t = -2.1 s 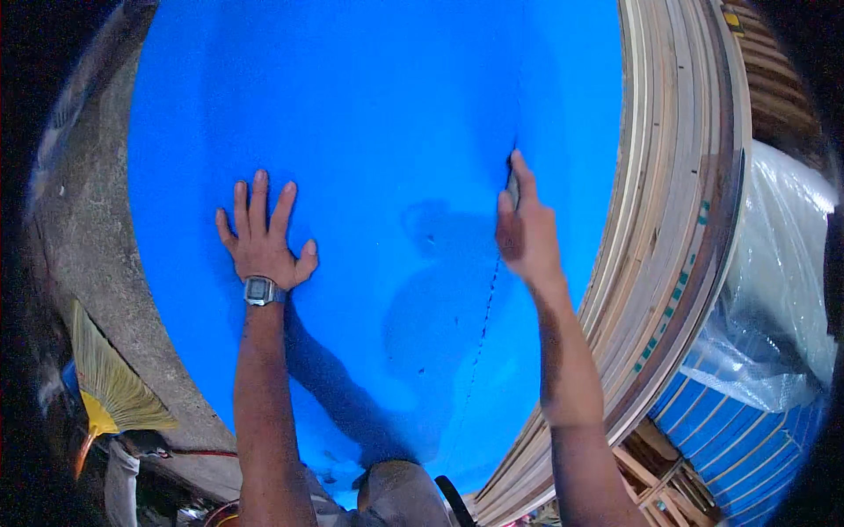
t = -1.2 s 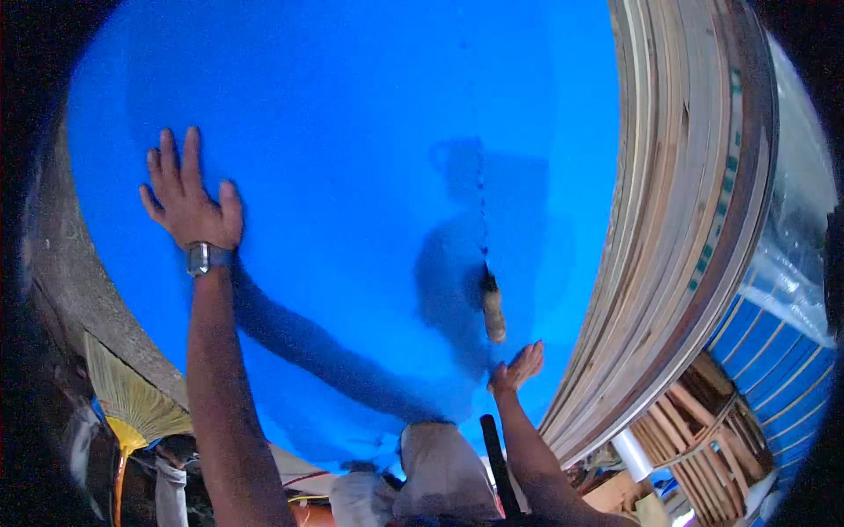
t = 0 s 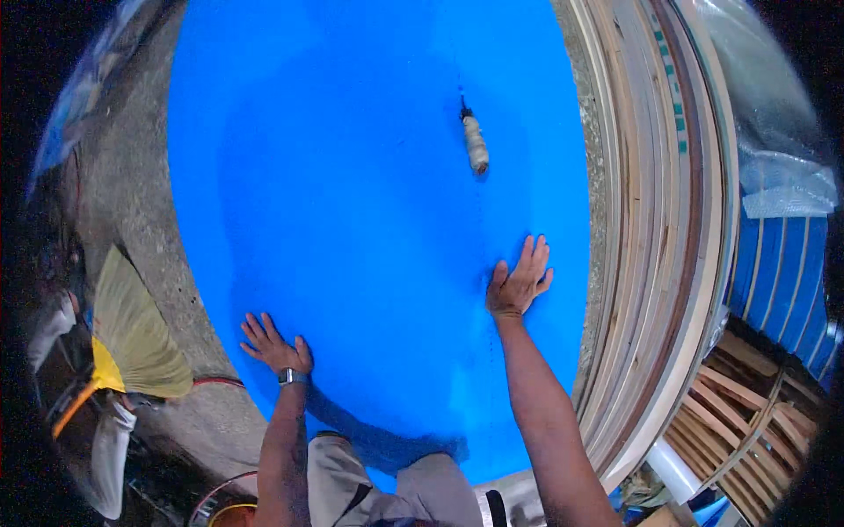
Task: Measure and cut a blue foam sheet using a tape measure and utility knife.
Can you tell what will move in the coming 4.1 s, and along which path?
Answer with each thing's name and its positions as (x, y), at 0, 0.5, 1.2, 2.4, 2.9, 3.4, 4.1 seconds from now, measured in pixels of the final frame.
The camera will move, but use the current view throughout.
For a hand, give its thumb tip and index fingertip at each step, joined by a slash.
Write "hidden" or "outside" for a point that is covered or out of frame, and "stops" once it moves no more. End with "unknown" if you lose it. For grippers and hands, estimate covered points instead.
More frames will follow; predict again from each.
knife with tape-wrapped handle: (473, 136) (471, 121) (486, 203) hidden (498, 368) (495, 406) (489, 375)
left hand: (298, 335)/(259, 315) (301, 328)/(265, 308) (299, 324)/(263, 307) (291, 320)/(263, 304) (287, 316)/(259, 300) (283, 309)/(255, 292) (362, 422)/(328, 415)
right hand: (499, 257)/(530, 239) (466, 135)/(478, 100) (485, 219)/(491, 180) unknown

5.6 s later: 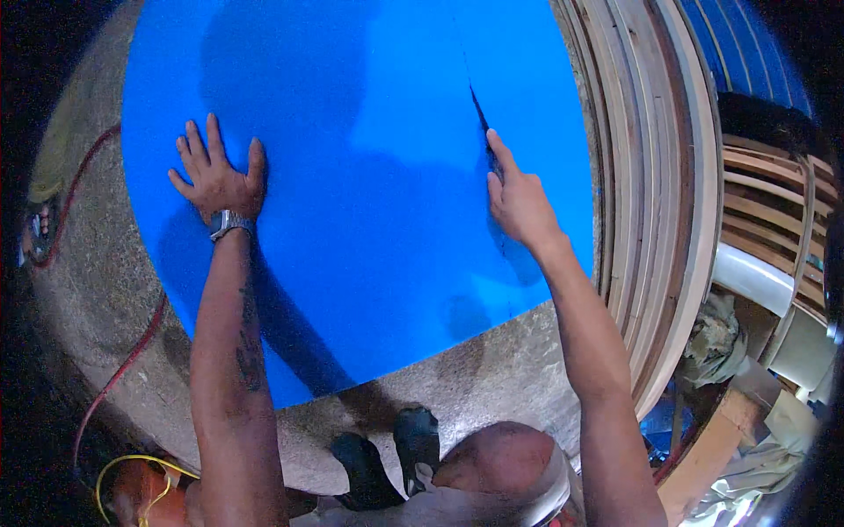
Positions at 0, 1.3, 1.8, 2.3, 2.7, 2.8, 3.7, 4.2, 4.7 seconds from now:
knife with tape-wrapped handle: (491, 145) (509, 307) (509, 347) (542, 390) (534, 131) outside outside outside (472, 124)
left hand: (255, 138)/(210, 112) (242, 133)/(202, 107) (235, 132)/(199, 107) (250, 143)/(211, 117) (266, 174)/(223, 139) (271, 189)/(225, 151) (280, 191)/(227, 163) (273, 183)/(222, 154) (259, 163)/(214, 131)
right hand: (492, 179)/(496, 136) (507, 340)/(515, 305) (504, 378)/(514, 350) (535, 415)/(543, 390) (524, 174)/(546, 129) (468, 11)/outside outside outside (472, 141)/(474, 103)

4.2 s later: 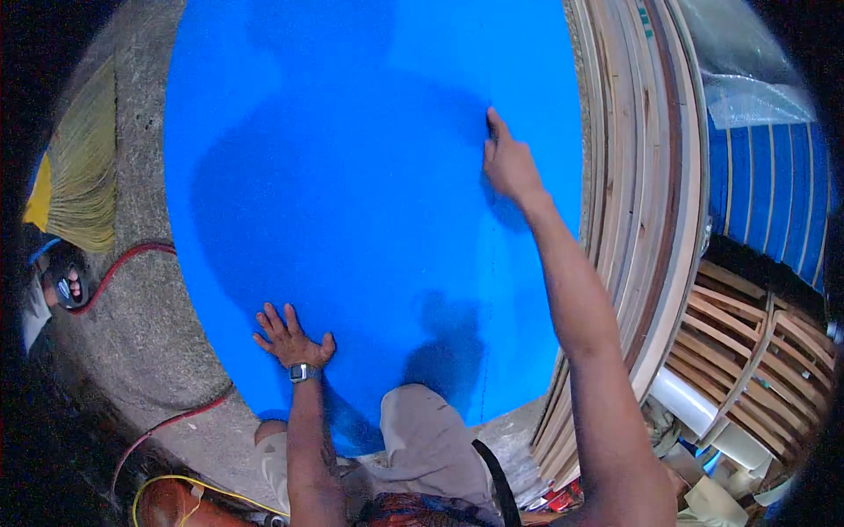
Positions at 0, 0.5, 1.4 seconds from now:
knife with tape-wrapped handle: (491, 128) (484, 297) (474, 417)
left hand: (328, 327)/(284, 302) (317, 313)/(278, 290) (297, 288)/(261, 267)
right hand: (490, 143)/(495, 112) (480, 313)/(489, 284) (469, 432)/(475, 413)

